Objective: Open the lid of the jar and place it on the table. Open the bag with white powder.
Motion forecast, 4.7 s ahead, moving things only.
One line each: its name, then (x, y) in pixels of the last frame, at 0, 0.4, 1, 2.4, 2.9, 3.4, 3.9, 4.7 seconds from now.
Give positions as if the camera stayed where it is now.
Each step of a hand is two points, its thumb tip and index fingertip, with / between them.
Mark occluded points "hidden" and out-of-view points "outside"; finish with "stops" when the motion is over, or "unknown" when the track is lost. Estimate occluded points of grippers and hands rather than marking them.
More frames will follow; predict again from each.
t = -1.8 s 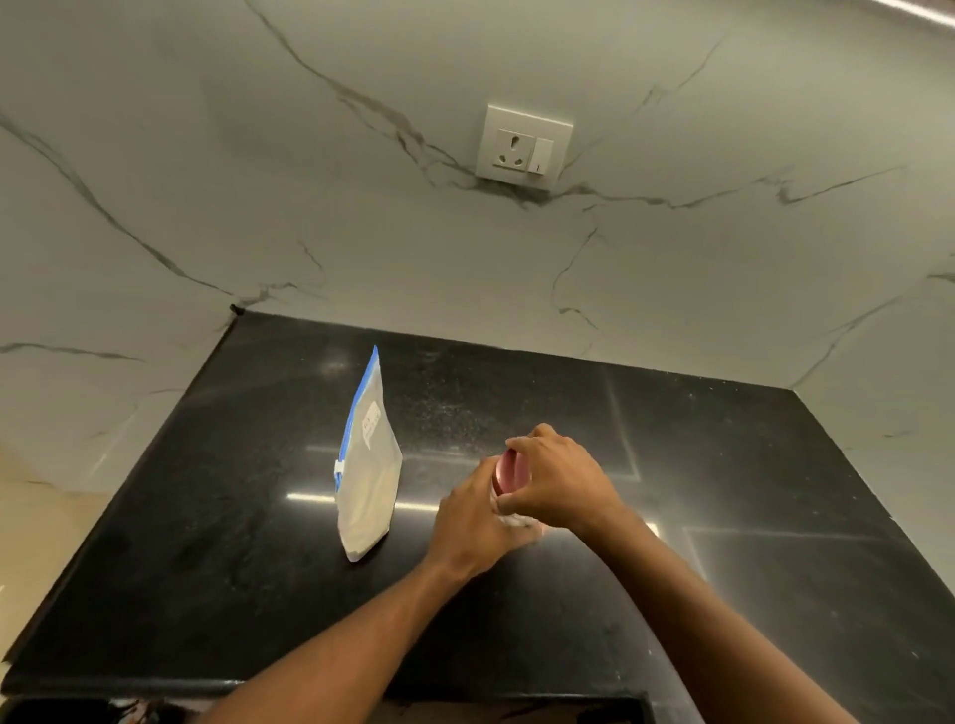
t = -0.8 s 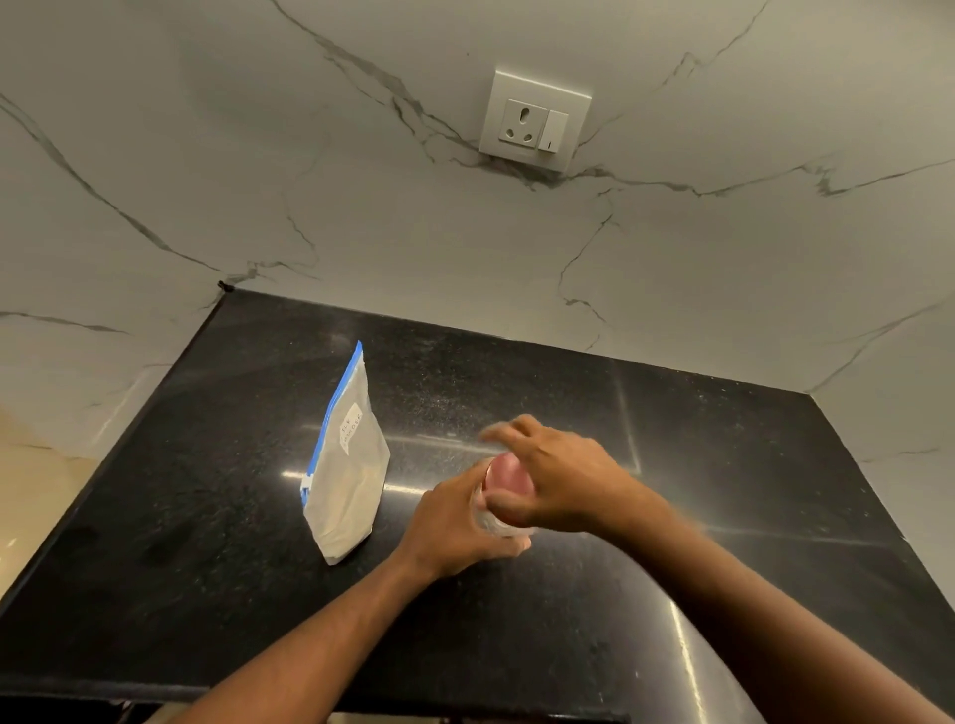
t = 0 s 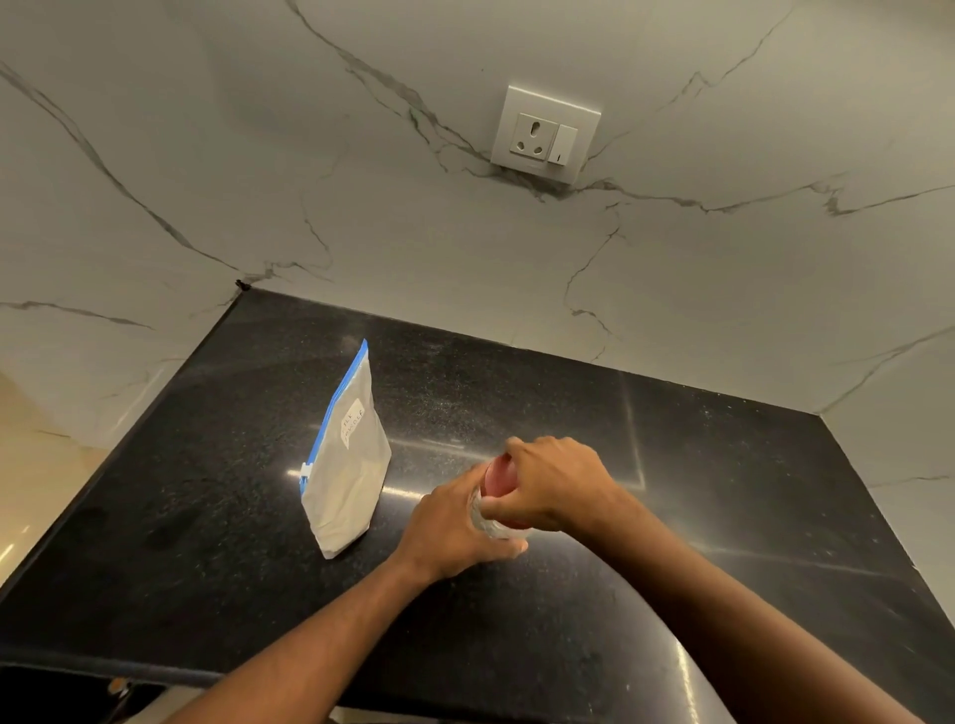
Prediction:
red jar lid: (506, 476) (591, 451) (559, 520) stops
clear textured jar: (492, 515) (510, 497) (508, 491) (503, 496) stops
translucent bag with blue zipper: (346, 457) (346, 457) (346, 457) (348, 477) (345, 470) (349, 470) (347, 471) (349, 462)
left hand: (534, 546)/(513, 473) (532, 543)/(505, 462) (539, 543)/(492, 443) (294, 510)/(287, 493) (280, 473)/(277, 450) (332, 420)/(342, 418) (330, 433)/(344, 430) (315, 405)/(318, 396)
right hand: (478, 497)/(510, 461) (560, 474)/(605, 444) (544, 536)/(567, 532) (366, 400)/(343, 392) (373, 366)/(377, 354) (348, 411)/(335, 415) (347, 423)/(332, 429) (383, 403)/(363, 424)

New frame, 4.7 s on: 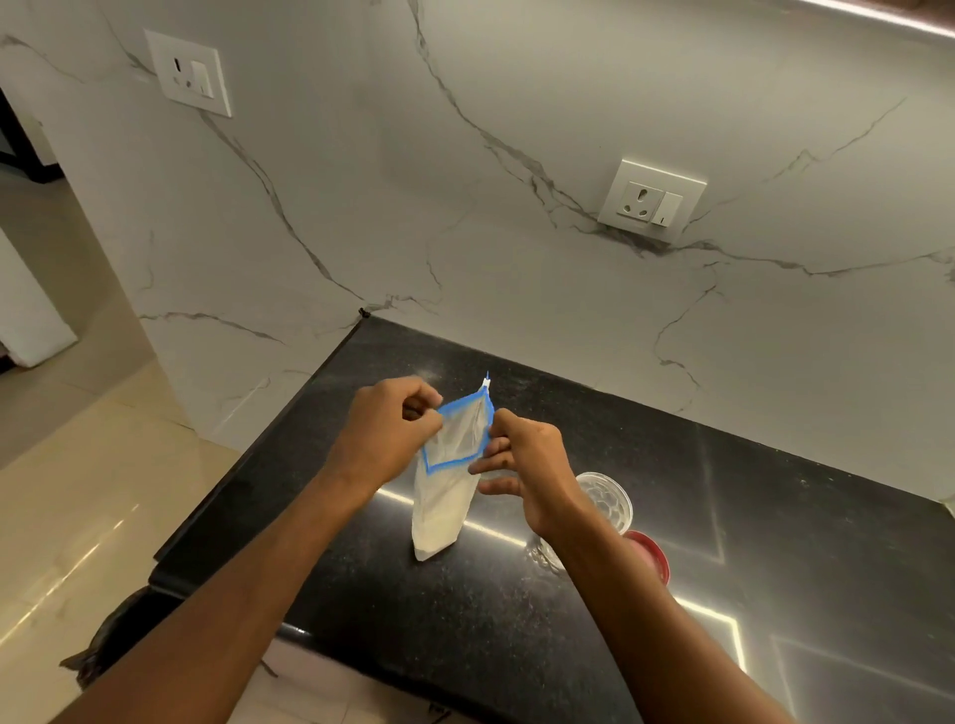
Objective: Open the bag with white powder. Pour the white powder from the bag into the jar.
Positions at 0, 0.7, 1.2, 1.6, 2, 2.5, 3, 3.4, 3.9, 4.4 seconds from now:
translucent bag with blue zipper: (448, 473) (452, 464) (617, 348) (720, 446) (734, 495) (703, 496) (702, 485) (690, 477) stops
left hand: (437, 414)/(441, 406) (502, 378)/(487, 401) (678, 262)/(662, 285) (773, 344)/(764, 366) (684, 402)/(681, 421) (630, 471)/(635, 440) (612, 472)/(625, 437) (606, 469)/(611, 430) stops
right hand: (493, 420)/(474, 437) (492, 426)/(485, 429) (695, 394)/(664, 401) (831, 494)/(807, 492) (900, 516)/(870, 525) (859, 496)/(836, 496) (849, 463)/(841, 470) (832, 440)/(829, 449) stops

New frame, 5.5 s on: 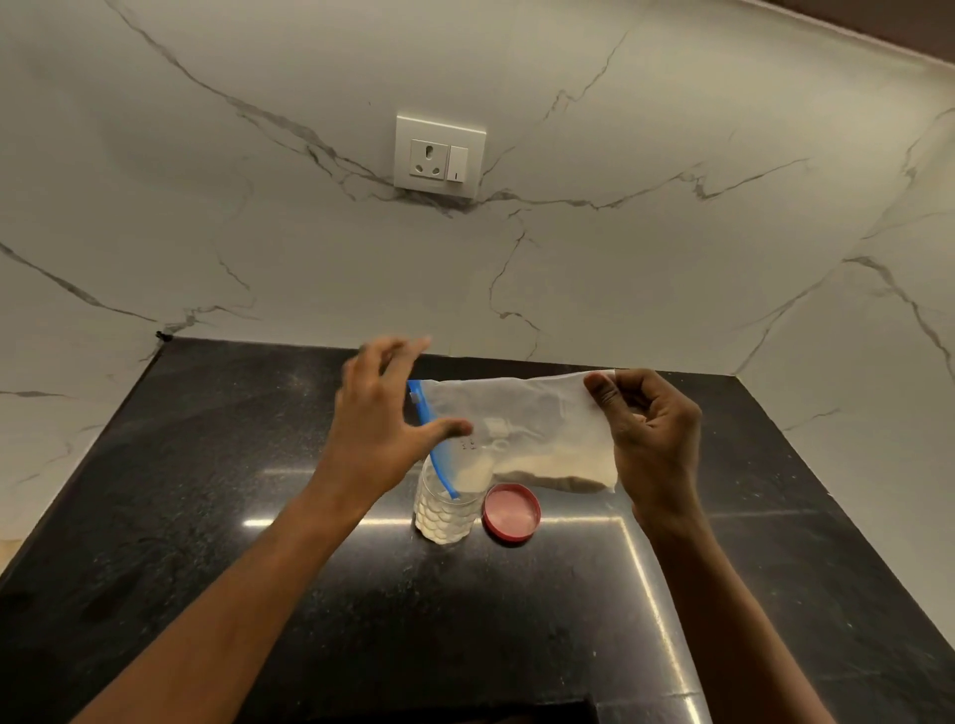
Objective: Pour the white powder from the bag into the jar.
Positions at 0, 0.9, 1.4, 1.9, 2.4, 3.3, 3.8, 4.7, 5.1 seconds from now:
translucent bag with blue zipper: (518, 433) (532, 432) (523, 425) (521, 420) (525, 417) (514, 415) (515, 415) (512, 406) (515, 405)
left hand: (470, 424)/(428, 342) (532, 373)/(520, 350) (434, 446)/(439, 438) (434, 444)/(440, 435) (439, 442)/(445, 432) (434, 448)/(441, 439) (432, 445)/(438, 434) stops
right hand: (595, 382)/(594, 381) (592, 438)/(578, 441) (596, 432)/(586, 435) (594, 423)/(582, 428) (598, 419)/(586, 424) (587, 407)/(576, 416) (587, 405)/(576, 418) (588, 392)/(577, 409) (591, 392)/(579, 407)

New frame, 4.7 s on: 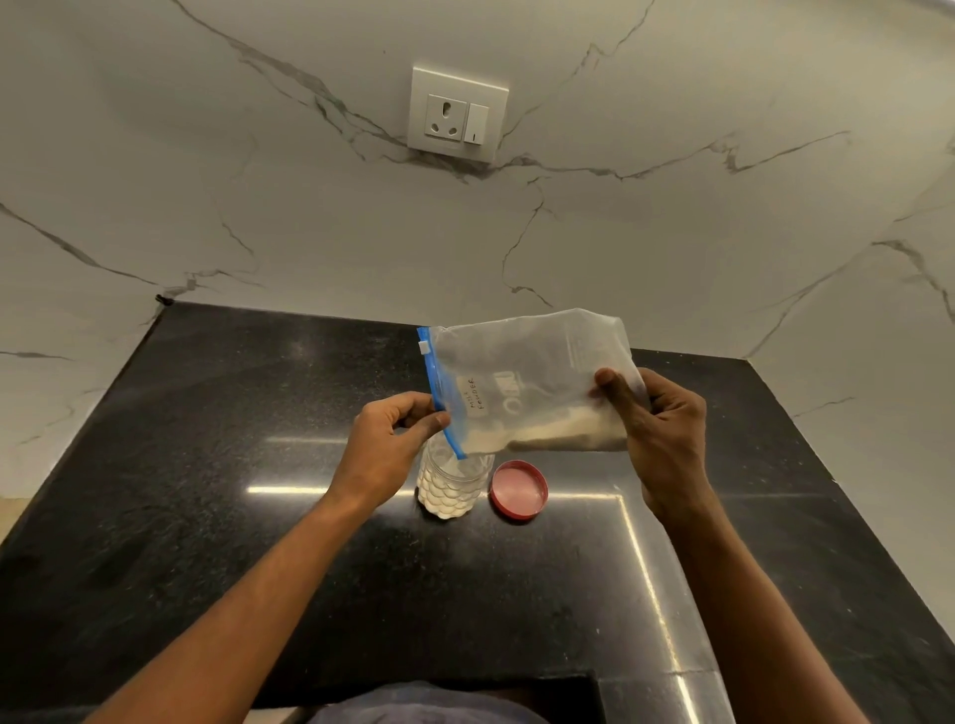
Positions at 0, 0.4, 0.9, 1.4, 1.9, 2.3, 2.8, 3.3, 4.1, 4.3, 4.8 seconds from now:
right hand: (610, 374)/(597, 391) (613, 374)/(599, 389) (617, 372)/(603, 388) (617, 370)/(603, 384) (617, 364)/(603, 378) (623, 357)/(611, 375) (625, 351)/(610, 373) (613, 358)/(604, 377) (613, 365)/(602, 380) (620, 366)/(606, 380) (614, 359)/(601, 376)

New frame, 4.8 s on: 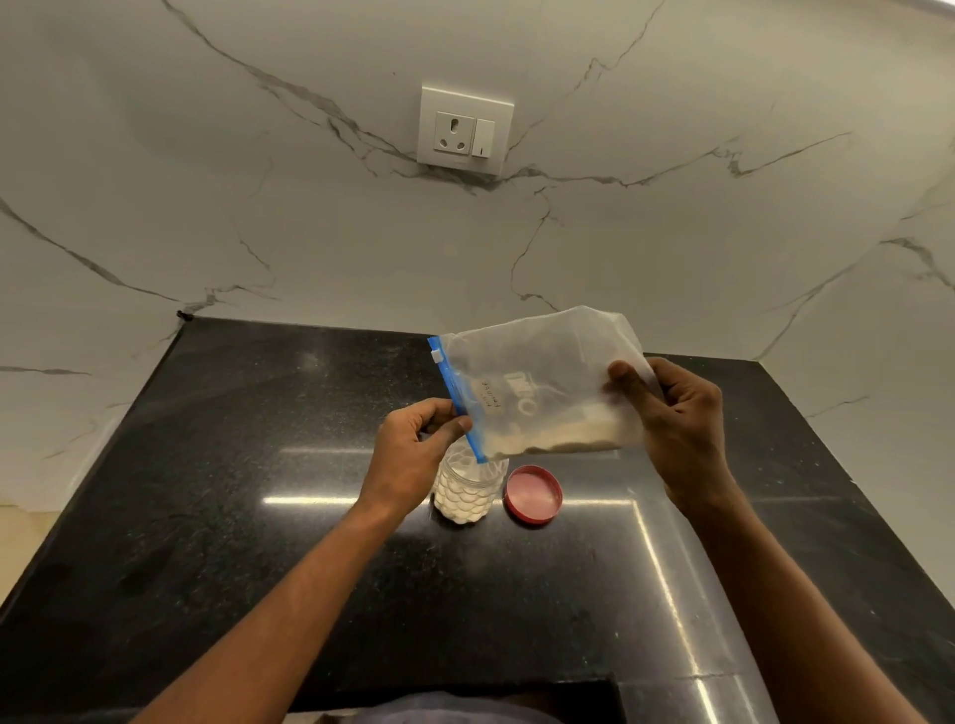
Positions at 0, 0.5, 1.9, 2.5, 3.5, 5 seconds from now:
right hand: (625, 361)/(613, 378) (628, 359)/(615, 376) (616, 376)/(607, 390) (615, 380)/(608, 390) (611, 377)/(604, 378) (604, 368)/(606, 368)

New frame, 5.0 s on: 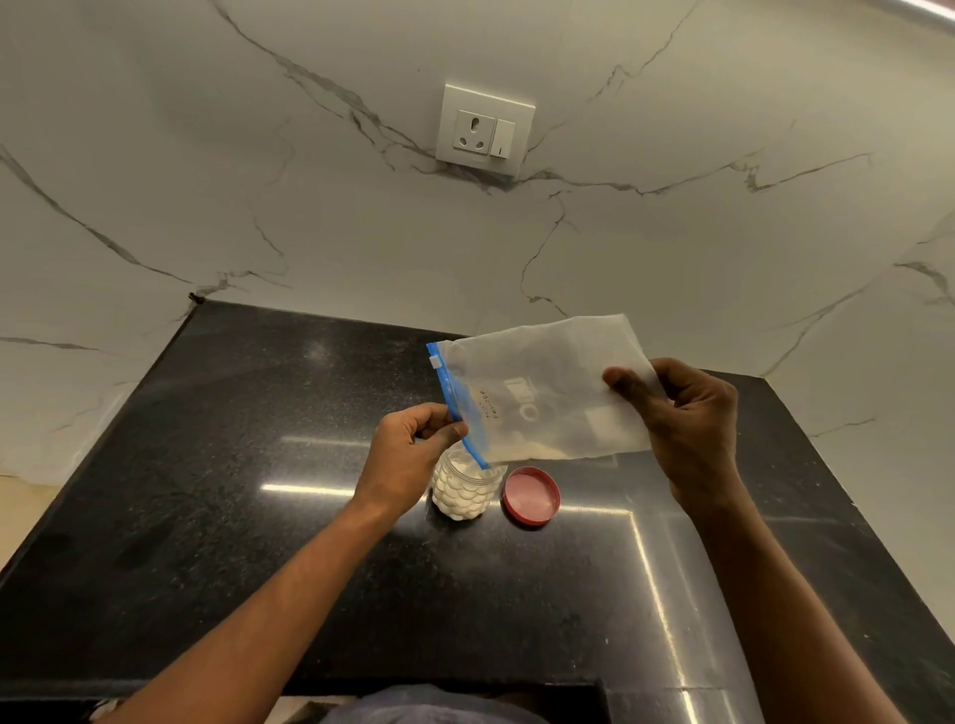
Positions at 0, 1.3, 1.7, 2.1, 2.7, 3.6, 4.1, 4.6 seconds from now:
translucent bag with blue zipper: (543, 393) (523, 394) (518, 402) (518, 405) (495, 407) (497, 414) (493, 411) (520, 404)
left hand: (459, 427)/(464, 416) (454, 424)/(459, 414) (450, 430)/(454, 420) (446, 433)/(451, 424) (446, 440)/(447, 431) (445, 441)/(449, 432) (445, 439)/(448, 430) (450, 434)/(455, 422)
right hand: (611, 372)/(613, 372) (586, 379)/(584, 367) (561, 393)/(565, 365) (577, 419)/(585, 419) (558, 422)/(560, 407) (567, 414)/(571, 414) (566, 417)/(566, 406) (590, 404)/(583, 384)

